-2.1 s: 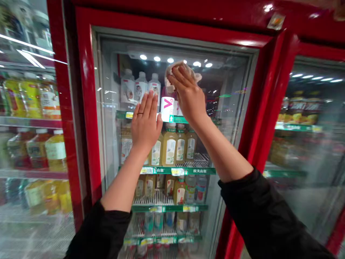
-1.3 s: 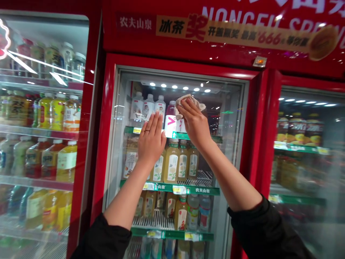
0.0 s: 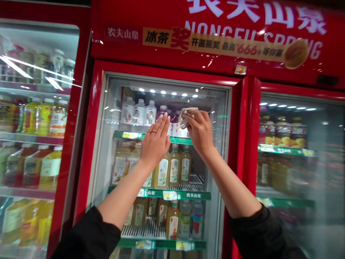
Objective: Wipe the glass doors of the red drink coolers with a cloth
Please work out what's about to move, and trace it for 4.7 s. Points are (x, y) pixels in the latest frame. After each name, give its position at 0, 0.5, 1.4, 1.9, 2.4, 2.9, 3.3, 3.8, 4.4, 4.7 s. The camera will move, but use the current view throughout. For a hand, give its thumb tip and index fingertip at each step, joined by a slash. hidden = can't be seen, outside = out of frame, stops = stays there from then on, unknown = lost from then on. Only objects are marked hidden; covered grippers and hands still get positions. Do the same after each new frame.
white cleaning cloth: (188, 117) (186, 114) (187, 112) (195, 114) (194, 112) (200, 115) (205, 109) (203, 114) (207, 118) (215, 112)
left hand: (166, 136)/(170, 116) (166, 136)/(171, 116) (166, 136)/(171, 117) (166, 136)/(170, 117) (181, 135)/(181, 115) (181, 135)/(181, 115) (180, 135)/(181, 115) (181, 136)/(182, 115) (181, 136)/(183, 115) (195, 141)/(202, 119)
right hand: (188, 120)/(177, 115) (185, 123)/(174, 113) (187, 112)/(179, 108) (195, 112)/(188, 113) (192, 111)/(186, 111) (198, 116)/(192, 111) (203, 111)/(196, 109) (201, 115)/(192, 110) (209, 122)/(195, 117) (216, 118)/(204, 110)

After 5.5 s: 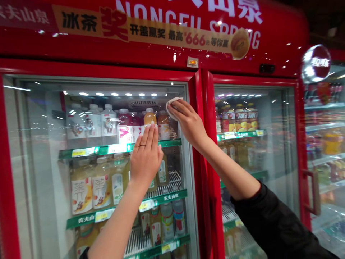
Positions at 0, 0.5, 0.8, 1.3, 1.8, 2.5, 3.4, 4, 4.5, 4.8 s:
white cleaning cloth: (175, 108) (185, 109) (184, 117) (177, 126) (177, 125) (167, 117) (159, 118) (142, 118) (136, 120) (140, 124)
left hand: (158, 146)/(157, 127) (158, 145)/(157, 127) (158, 146)/(156, 127) (158, 146)/(156, 128) (154, 146)/(147, 126) (150, 148)/(146, 128) (124, 157)/(119, 138) (125, 158)/(119, 139) (125, 158)/(117, 140) (125, 158)/(114, 141)
right hand: (176, 118)/(161, 109) (186, 118)/(175, 104) (184, 124)/(176, 113) (179, 131)/(168, 121) (182, 133)/(168, 119) (171, 126)/(157, 114) (163, 128)/(147, 116) (149, 127)/(128, 116) (142, 129)/(120, 115) (148, 131)/(127, 120)

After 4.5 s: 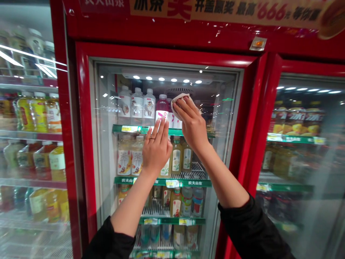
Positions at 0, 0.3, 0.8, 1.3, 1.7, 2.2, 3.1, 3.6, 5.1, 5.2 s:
white cleaning cloth: (182, 105) (186, 110) (177, 109) (167, 112) (150, 109) (135, 112) (138, 99) (131, 98) (99, 108) (96, 117)
left hand: (165, 139)/(167, 122) (166, 139)/(166, 122) (138, 139)/(141, 122) (121, 135)/(120, 118) (111, 133)/(110, 115) (111, 133)/(108, 115) (111, 134)/(106, 115) (99, 131)/(90, 111) (81, 132)/(67, 113) (83, 132)/(66, 113)
right hand: (184, 115)/(169, 99) (191, 118)/(175, 105) (184, 120)/(167, 105) (173, 121)/(156, 108) (154, 117)/(138, 103) (140, 123)/(124, 110) (141, 108)/(125, 93) (131, 106)/(120, 95) (103, 117)/(91, 109) (97, 126)/(88, 119)

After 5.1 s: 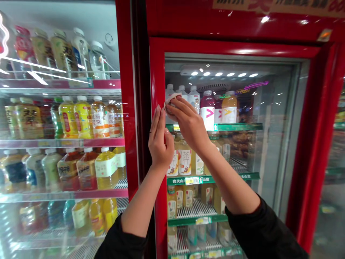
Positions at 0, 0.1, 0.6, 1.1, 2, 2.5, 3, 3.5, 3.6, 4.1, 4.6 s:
white cleaning cloth: (172, 105) (171, 115) (178, 119) (181, 122) (183, 111) (185, 116) (183, 111) (191, 113) (198, 119) (199, 115) (201, 116)
left hand: (163, 131)/(165, 109) (166, 130)/(166, 109) (175, 127)/(185, 104) (172, 128)/(186, 110) (173, 120)/(190, 101) (179, 125)/(187, 104) (175, 119)/(181, 98) (183, 122)/(192, 98) (189, 130)/(199, 106) (191, 124)/(200, 100) (194, 125)/(203, 101)
right hand: (176, 114)/(163, 107) (173, 123)/(161, 117) (183, 121)/(176, 111) (190, 145)/(192, 126) (208, 154)/(215, 136) (218, 144)/(227, 125) (217, 145)/(230, 127) (218, 145)/(232, 127) (217, 145)/(232, 127) (218, 146)/(234, 127) (225, 147)/(238, 129)

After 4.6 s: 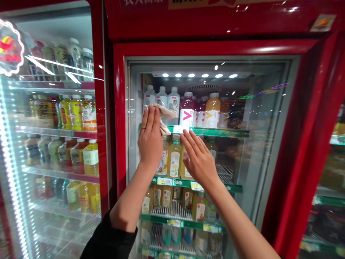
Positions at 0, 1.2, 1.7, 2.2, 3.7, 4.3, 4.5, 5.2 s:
white cleaning cloth: (160, 118) (191, 115) (198, 116) (203, 112) (235, 119) (244, 125) (266, 126) (266, 121)
left hand: (156, 127)/(159, 104) (180, 123)/(192, 103) (186, 125)/(200, 103) (192, 122)/(206, 99) (226, 129)/(238, 106) (235, 135)/(248, 112) (255, 136)/(272, 116) (257, 131)/(274, 111)
right hand: (188, 151)/(187, 134) (205, 149)/(209, 133) (205, 149)/(210, 133) (230, 148)/(237, 132) (267, 155)/(272, 137) (280, 157)/(281, 137) (284, 158)/(290, 137) (289, 158)/(318, 135)

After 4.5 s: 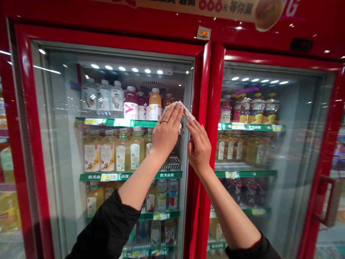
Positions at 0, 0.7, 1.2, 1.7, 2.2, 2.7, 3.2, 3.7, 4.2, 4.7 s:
white cleaning cloth: (180, 115) (180, 110) (182, 124) (183, 135) (184, 137) (183, 138) (178, 133) (170, 126) (168, 124) (153, 123)
left hand: (174, 124)/(183, 106) (174, 119)/(185, 102) (180, 135)/(188, 118) (178, 143)/(188, 127) (178, 146)/(191, 130) (177, 148)/(189, 132) (173, 143)/(184, 126) (163, 137)/(175, 119) (178, 142)/(173, 119) (154, 136)/(161, 118)
right hand: (192, 140)/(185, 121) (195, 140)/(197, 117) (198, 139)/(196, 118) (202, 140)/(199, 120) (204, 142)/(202, 120) (205, 142)/(201, 120) (202, 142)/(199, 121) (201, 143)/(199, 120) (202, 143)/(199, 121) (201, 144)/(196, 122)

